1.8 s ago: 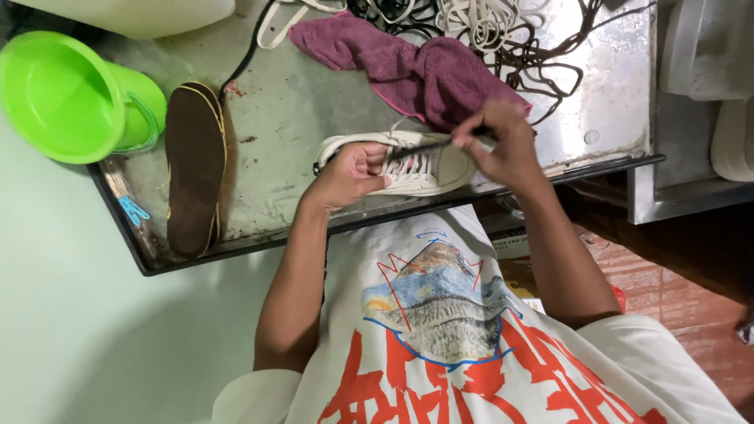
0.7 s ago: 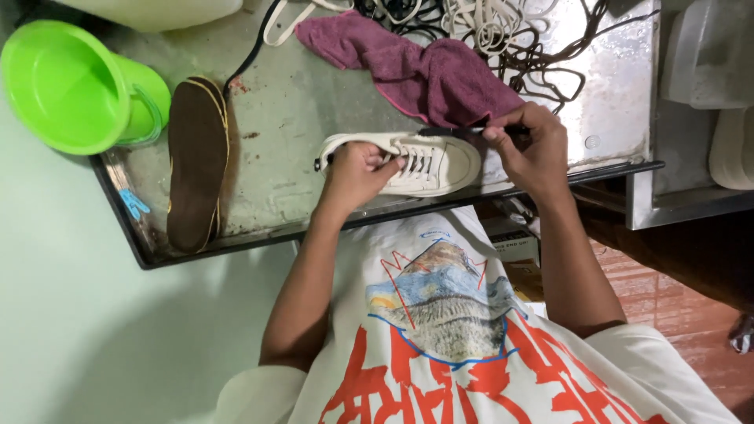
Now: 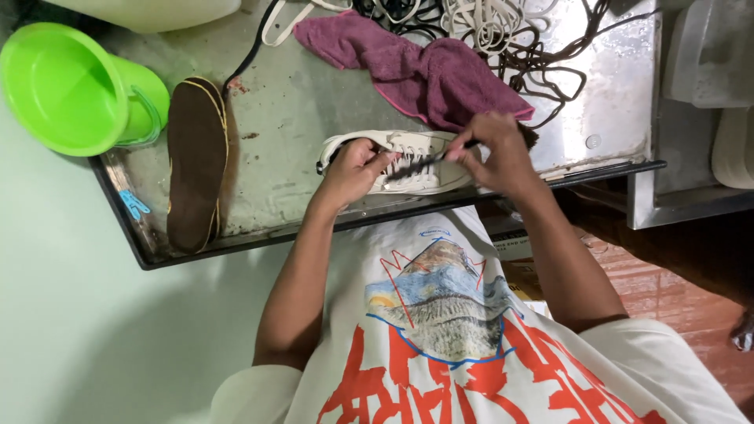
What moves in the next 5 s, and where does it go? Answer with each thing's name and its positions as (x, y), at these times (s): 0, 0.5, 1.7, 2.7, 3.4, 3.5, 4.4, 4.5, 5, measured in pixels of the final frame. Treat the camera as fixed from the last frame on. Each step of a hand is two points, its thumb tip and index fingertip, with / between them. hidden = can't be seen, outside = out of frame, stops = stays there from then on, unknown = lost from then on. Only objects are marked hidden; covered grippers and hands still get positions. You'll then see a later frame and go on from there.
white sneaker: (402, 164) (401, 162) (407, 163) (399, 138) stops
black toothbrush: (436, 158) (431, 151) (479, 151) (456, 159) (459, 157) (457, 161) (452, 164) (461, 151) (463, 151)
left hand: (393, 152)/(392, 160) (395, 152)/(393, 163) (419, 163)/(387, 173) (407, 147)/(408, 142) (404, 155)/(401, 139) (404, 156)/(402, 141) (404, 158)/(390, 136) (405, 157)/(390, 135) (405, 155)/(396, 133)
right hand: (445, 154)/(454, 147) (444, 151)/(450, 145) (494, 144)/(504, 139) (474, 159)/(483, 158) (471, 159)/(484, 162) (470, 161)/(483, 163) (470, 160)/(479, 158) (474, 155)/(483, 154) (479, 155)/(485, 154)

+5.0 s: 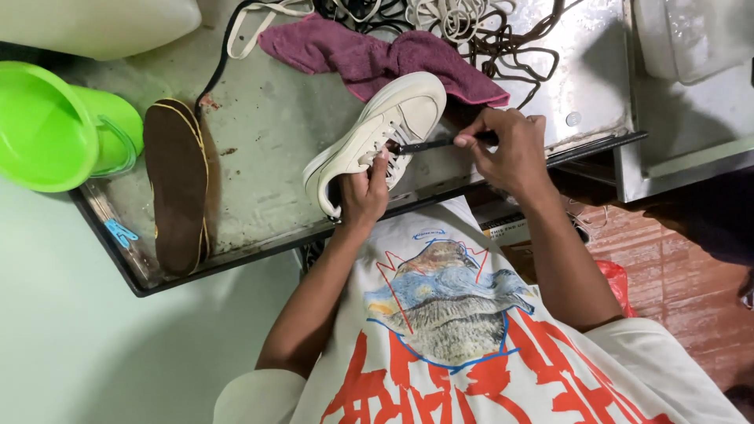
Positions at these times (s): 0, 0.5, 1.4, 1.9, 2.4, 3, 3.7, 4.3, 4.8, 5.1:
black toothbrush: (441, 144) (534, 111) (709, 51) (739, 16) (440, 138) (440, 143) (438, 136) (409, 149) stops
left hand: (383, 154)/(371, 132) (382, 148)/(374, 134) (377, 159)/(369, 146) (384, 154)/(373, 143) (387, 150)/(381, 139) (386, 145)/(380, 136) (390, 159)/(371, 139) (396, 164)/(386, 144) (394, 164)/(376, 136) (394, 175)/(377, 145)
right hand: (457, 146)/(462, 144) (543, 113)/(548, 112) (745, 77)/(734, 48) (722, 62)/(719, 42) (459, 137)/(463, 130) (457, 146)/(459, 138) (467, 133)/(463, 129) (422, 106)/(449, 132) (412, 144)/(437, 153) (427, 132)/(440, 137)

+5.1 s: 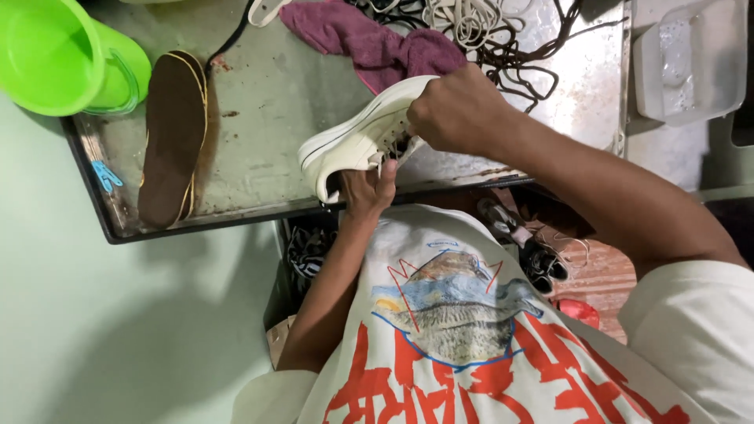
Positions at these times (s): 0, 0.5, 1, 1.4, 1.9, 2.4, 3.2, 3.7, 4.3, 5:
white sneaker: (370, 134) (374, 143) (376, 137) (374, 143) (378, 140) (377, 126) (383, 128) (381, 114) (391, 112) (385, 106)
black toothbrush: (402, 141) (412, 150) (409, 144) (413, 152) (414, 146) (558, 88) (585, 118) (391, 150) (436, 147) (435, 129)
left hand: (386, 164)/(373, 131) (369, 165)/(402, 169) (365, 171)/(407, 169) (396, 182)/(390, 171) (401, 177)/(383, 184) (369, 129)/(358, 134) (340, 118)/(340, 109) (344, 138)/(339, 130) (341, 131)/(337, 140) (376, 155)/(365, 153)
right hand: (422, 129)/(435, 136) (428, 132)/(444, 140) (432, 130)/(443, 143) (420, 124)/(443, 134) (426, 124)/(454, 146) (576, 93)/(574, 89) (580, 140)/(584, 132) (376, 172)/(403, 138) (433, 154)/(445, 131) (410, 147)/(413, 134)

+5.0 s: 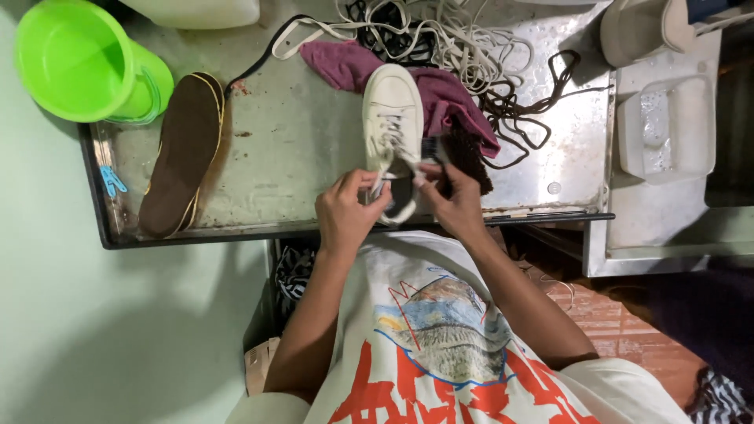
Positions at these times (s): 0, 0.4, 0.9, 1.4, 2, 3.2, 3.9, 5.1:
white sneaker: (394, 139) (390, 141) (391, 144) (384, 147) (382, 138) (370, 139) stops
black toothbrush: (438, 165) (596, 104) (729, 169) (659, 159) (618, 134) (372, 167) (370, 160) (383, 165)
left hand: (381, 184)/(372, 181) (359, 192)/(341, 182) (365, 196)/(359, 173) (361, 194)/(351, 156) (356, 181)/(338, 155) (361, 172)/(343, 139) (352, 172)/(343, 128) (359, 170)/(350, 133)
right hand: (413, 180)/(417, 168) (578, 175)/(584, 150) (735, 199)/(744, 187) (682, 191)/(678, 170) (626, 164)/(631, 147) (390, 219)/(378, 179) (378, 207)/(373, 161) (394, 211)/(388, 170)

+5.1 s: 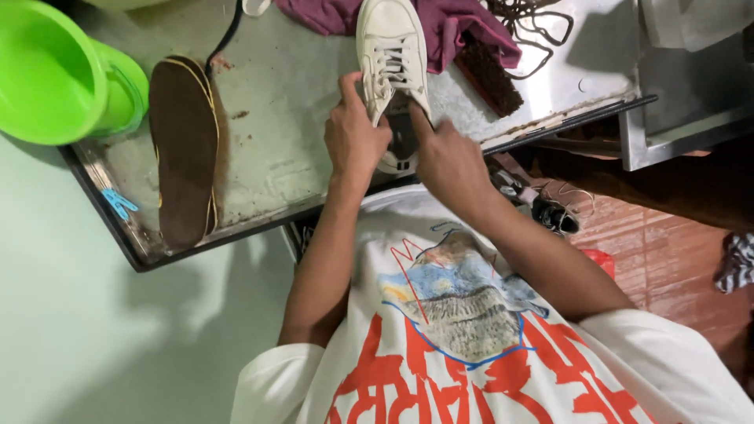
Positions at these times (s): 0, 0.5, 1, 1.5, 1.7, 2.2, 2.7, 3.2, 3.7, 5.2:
black toothbrush: (408, 106) (408, 114) (409, 122) (399, 105) (407, 128) (407, 109) (416, 112) (409, 126) (399, 103) (444, 142)
left hand: (379, 120)/(361, 80) (386, 111)/(362, 80) (383, 121)/(362, 79) (380, 121)/(363, 79) (379, 120)/(360, 80) (379, 122)/(360, 80) (383, 122)/(362, 77) (382, 124)/(361, 79) (378, 124)/(361, 79) (406, 141)/(408, 121)
right hand: (431, 154)/(414, 111) (430, 149)/(416, 103) (440, 159)/(420, 121) (430, 148)/(409, 110) (436, 166)/(418, 130) (438, 163)/(417, 115) (444, 161)/(425, 117) (435, 163)/(419, 129) (426, 141)/(409, 107) (476, 192)/(455, 150)

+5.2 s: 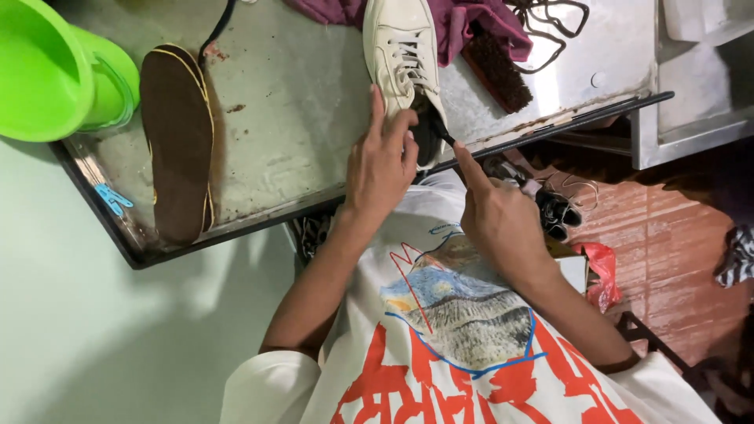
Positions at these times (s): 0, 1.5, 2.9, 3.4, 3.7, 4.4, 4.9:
black toothbrush: (448, 138) (410, 104) (438, 137) (406, 106) (415, 120) (423, 117) hidden
left hand: (407, 137)/(409, 115) (397, 138)/(393, 128) (395, 109)/(403, 57) (380, 129)/(377, 128) (388, 130)/(386, 136) (390, 117)/(389, 126) (388, 109)/(388, 124)
right hand: (480, 191)/(459, 147) (431, 162)/(412, 120) (477, 189)/(460, 142) (431, 156)/(415, 112) (447, 177)/(424, 129) (444, 150)/(429, 115) (431, 128)/(417, 95)

